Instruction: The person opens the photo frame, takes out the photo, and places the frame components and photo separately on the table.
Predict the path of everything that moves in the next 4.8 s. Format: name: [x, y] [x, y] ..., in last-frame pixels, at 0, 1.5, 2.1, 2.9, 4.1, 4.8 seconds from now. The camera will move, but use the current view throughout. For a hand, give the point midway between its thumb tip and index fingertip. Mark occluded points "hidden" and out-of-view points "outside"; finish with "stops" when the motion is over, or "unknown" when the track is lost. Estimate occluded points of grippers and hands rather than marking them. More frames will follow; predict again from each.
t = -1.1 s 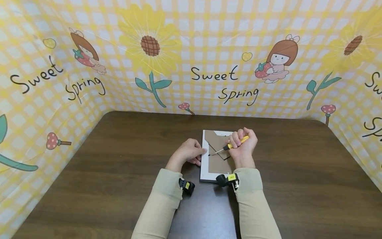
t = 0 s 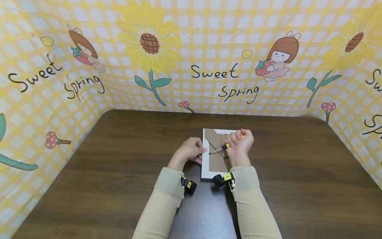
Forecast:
yellow-handled screwdriver: [228, 145] [224, 145] [220, 143] [222, 142] [203, 136] [214, 137]
right hand: [233, 134] [229, 133] [220, 133] [216, 132] [196, 131] [208, 130]

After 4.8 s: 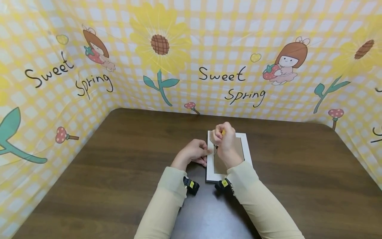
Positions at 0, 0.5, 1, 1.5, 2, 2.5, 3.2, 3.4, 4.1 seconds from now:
yellow-handled screwdriver: [220, 139] [226, 140] [230, 137] [248, 127] [250, 120] [244, 131] [244, 131] [245, 130] [251, 131]
left hand: [203, 152] [203, 152] [204, 153] [202, 158] [203, 165] [204, 166] [203, 164] [203, 162] [203, 157]
right hand: [214, 131] [223, 130] [229, 121] [238, 110] [236, 121] [231, 132] [232, 133] [234, 133] [240, 134]

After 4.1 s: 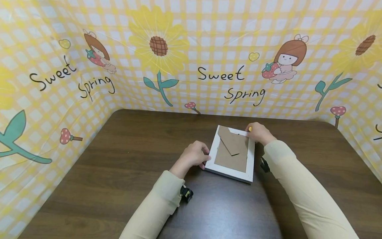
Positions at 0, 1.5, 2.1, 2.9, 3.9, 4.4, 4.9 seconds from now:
yellow-handled screwdriver: [251, 129] [264, 141] [266, 144] [267, 146] [259, 132] [258, 133] [261, 135]
left hand: [203, 156] [203, 145] [203, 143] [204, 140] [200, 150] [201, 150] [201, 147]
right hand: [240, 133] [254, 145] [257, 151] [257, 153] [249, 140] [248, 141] [250, 143]

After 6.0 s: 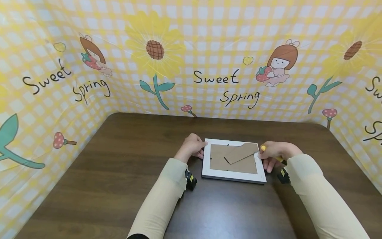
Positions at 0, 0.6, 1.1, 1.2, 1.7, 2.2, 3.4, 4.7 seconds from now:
yellow-handled screwdriver: [272, 153] [281, 151] [253, 141] [247, 143] [237, 150] [235, 152] [232, 154] [229, 151]
left hand: [199, 145] [197, 150] [199, 151] [199, 151] [199, 152] [199, 154] stops
right hand: [252, 158] [258, 131] [257, 128] [253, 132] [241, 140] [242, 140] [238, 145] [234, 142]

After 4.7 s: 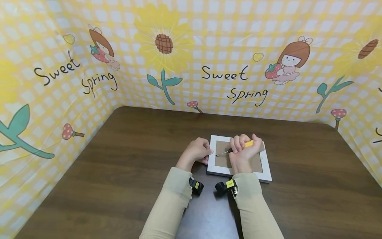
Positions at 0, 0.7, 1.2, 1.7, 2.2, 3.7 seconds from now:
yellow-handled screwdriver: [236, 148] [227, 142] [219, 136] [213, 133] [223, 134] [242, 138]
right hand: [240, 139] [226, 133] [213, 131] [206, 129] [217, 127] [242, 128]

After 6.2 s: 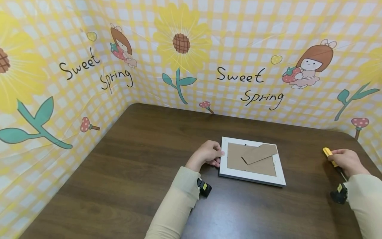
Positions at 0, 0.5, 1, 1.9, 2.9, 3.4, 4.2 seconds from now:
left hand: [215, 154] [215, 154] [215, 152] [216, 169] [215, 166] [215, 164] [213, 158]

